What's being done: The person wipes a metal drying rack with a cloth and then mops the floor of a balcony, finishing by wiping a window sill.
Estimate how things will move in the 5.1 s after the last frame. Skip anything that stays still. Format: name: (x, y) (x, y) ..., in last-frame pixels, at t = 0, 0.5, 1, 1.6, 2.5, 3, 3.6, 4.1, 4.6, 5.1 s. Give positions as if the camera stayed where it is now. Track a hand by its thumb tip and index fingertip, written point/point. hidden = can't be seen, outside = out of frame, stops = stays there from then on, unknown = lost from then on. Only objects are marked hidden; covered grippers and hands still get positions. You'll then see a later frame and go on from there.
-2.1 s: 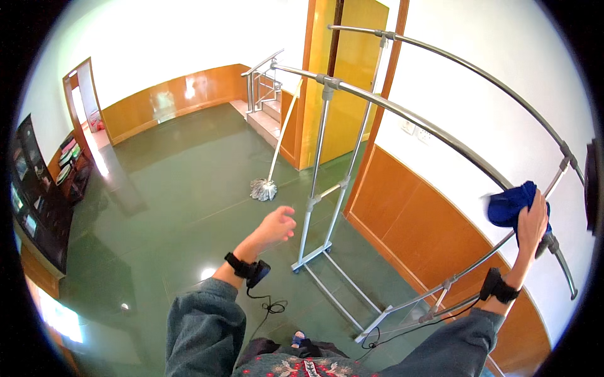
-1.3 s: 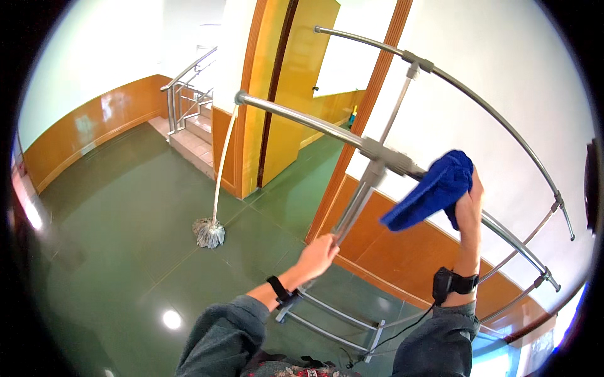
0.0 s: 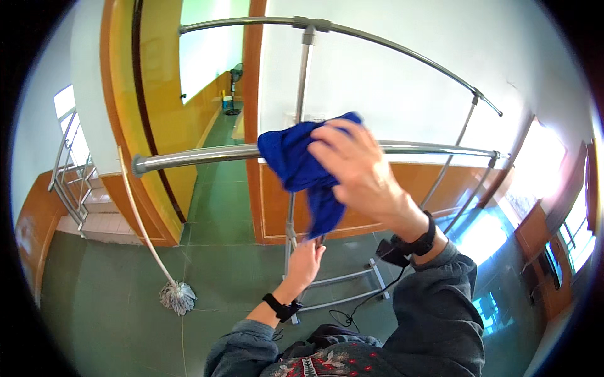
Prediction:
blue cloth: (304, 165) (389, 183) (305, 263) (329, 230) (304, 271) (293, 264) (386, 256) (413, 216) (424, 222) (427, 239)
left hand: (324, 247)/(318, 243) (307, 255)/(313, 241) (264, 279)/(265, 265) (330, 273)/(323, 253) (335, 275)/(320, 262) (329, 280)/(316, 265) (315, 273)/(309, 266) (263, 280)/(258, 279) (268, 274)/(260, 275) (269, 274)/(259, 274)
right hand: (345, 168)/(319, 145) (380, 191)/(393, 171) (305, 256)/(312, 246) (332, 225)/(329, 224) (312, 277)/(306, 274) (292, 265)/(294, 265) (391, 252)/(391, 247) (414, 218)/(419, 214) (420, 225)/(423, 222) (431, 241)/(432, 242)

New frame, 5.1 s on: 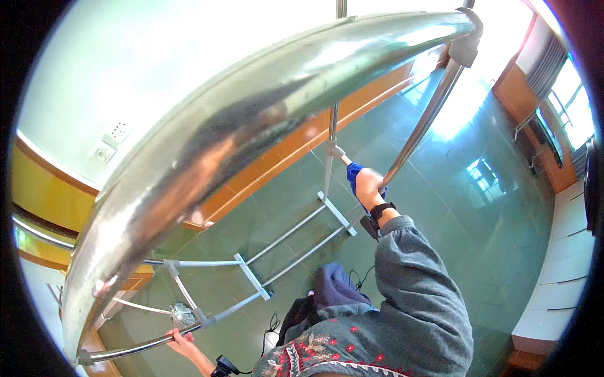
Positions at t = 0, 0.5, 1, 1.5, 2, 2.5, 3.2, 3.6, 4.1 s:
blue cloth: (356, 176) (314, 140) (345, 158) (366, 176) (358, 168) (362, 175) (307, 129) (290, 186) outside
left hand: (172, 332)/(169, 332) (171, 329)/(169, 331) (173, 327)/(171, 330) (170, 327)/(169, 328) (170, 330)/(164, 331) (169, 329)/(164, 330) (171, 339)/(168, 341) (178, 330)/(176, 328) (182, 316)/(182, 316)
right hand: (362, 179)/(365, 178) (312, 144)/(323, 125) (348, 167)/(350, 157) (369, 183)/(373, 159) (356, 163)/(370, 163) (364, 182)/(365, 167) (290, 138)/(292, 132) (291, 180)/(286, 168) outside

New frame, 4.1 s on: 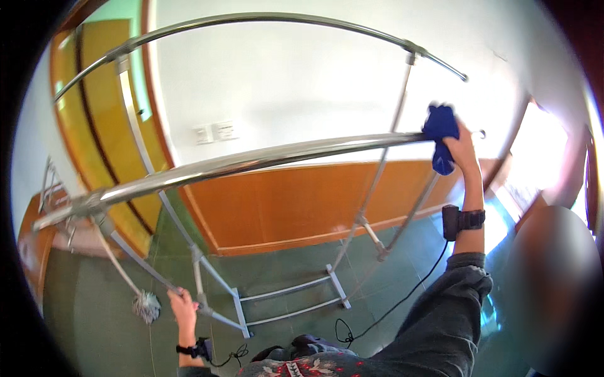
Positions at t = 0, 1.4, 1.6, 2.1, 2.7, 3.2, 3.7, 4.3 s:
blue cloth: (441, 135) (477, 146) (444, 137) (471, 142) (438, 151) (400, 221) stops
metal drying rack: (278, 198) (278, 198) (278, 198) (278, 198) (278, 198) (278, 198) (287, 241) (282, 246)
left hand: (183, 290)/(181, 291) (242, 267)/(237, 266) (380, 218)/(375, 201) (411, 205)/(410, 203) (414, 203)/(411, 200) (202, 283)/(180, 286) (171, 295)/(167, 298) (174, 267)/(171, 271)
right hand: (447, 138)/(451, 115) (483, 141)/(488, 130) (446, 144)/(445, 124) (471, 143)/(472, 137) (434, 168)/(443, 152) (397, 220)/(401, 213) (398, 221)/(398, 213) (403, 221)/(407, 213)

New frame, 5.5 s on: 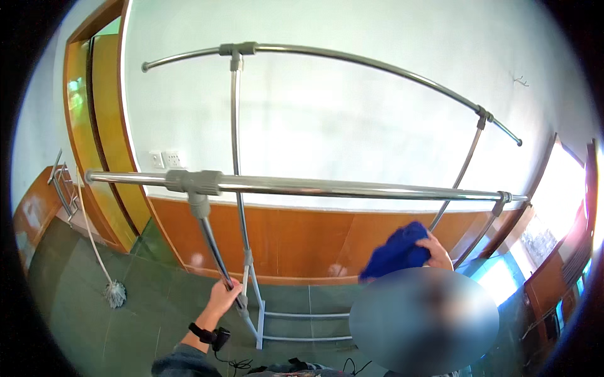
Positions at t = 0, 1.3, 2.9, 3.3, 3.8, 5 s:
blue cloth: (397, 252) (407, 65) (213, 328) (165, 218) (229, 45) (253, 47)
left hand: (241, 287)/(237, 287) (242, 298)/(240, 302) (177, 309)/(187, 305) (149, 213)/(164, 211) (146, 86)/(148, 75) (150, 85)/(157, 61)
right hand: (418, 239)/(414, 228) (418, 73)/(415, 55) (220, 326)/(217, 315) (163, 223)/(173, 198) (218, 54)/(240, 37) (253, 45)/(254, 28)

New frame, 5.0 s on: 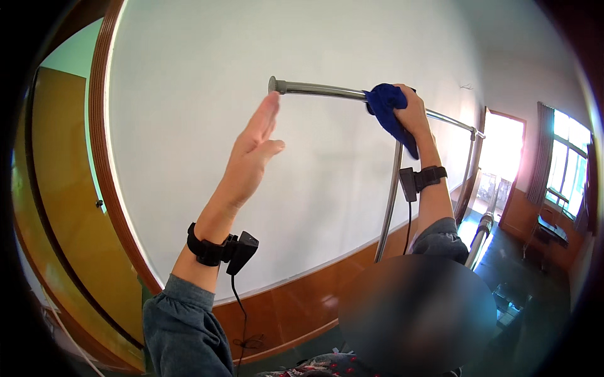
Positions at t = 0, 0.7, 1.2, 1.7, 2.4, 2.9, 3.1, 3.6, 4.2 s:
blue cloth: (389, 109) (318, 108) (307, 247) (466, 345) (543, 261) (480, 202) (476, 156) (450, 124) (467, 127)
left hand: (281, 143)/(276, 95) (263, 135)/(263, 84) (248, 220)/(249, 186) (403, 376)/(408, 373) (494, 242)/(478, 227) (488, 203)/(480, 194) (489, 207)/(480, 200) (490, 213)/(479, 209) (489, 221)/(479, 216)
right hand: (391, 108)/(389, 88) (324, 88)/(304, 83) (294, 249)/(296, 255) (462, 363)/(449, 359) (541, 254)/(539, 250) (472, 201)/(476, 198) (474, 148)/(472, 147) (452, 120)/(453, 111) (470, 127)/(472, 121)

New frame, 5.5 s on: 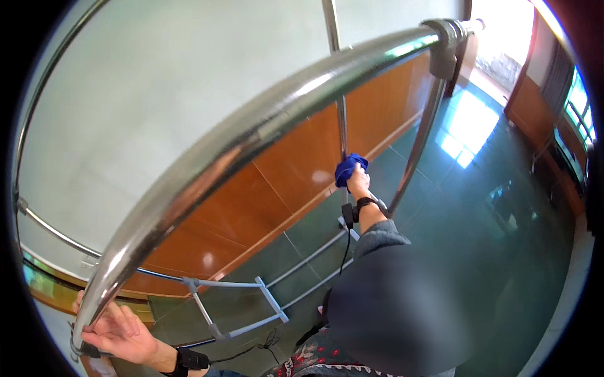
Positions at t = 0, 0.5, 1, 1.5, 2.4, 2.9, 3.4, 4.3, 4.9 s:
blue cloth: (350, 169) (359, 258) (464, 160) outside outside outside outside (384, 122) (358, 199)
left hand: (83, 331)/(77, 294) (169, 306)/(165, 268) (415, 181)/(388, 159) (405, 177)/(397, 177) (408, 189)/(399, 182) (405, 194)/(397, 187) (408, 189)/(399, 180) (413, 184)/(408, 178) (417, 178)/(414, 174)
right hand: (347, 175)/(351, 167) (373, 247)/(366, 243) (472, 158)/(460, 147) outside outside outside outside (329, 132)/(324, 125) (364, 211)/(366, 208)

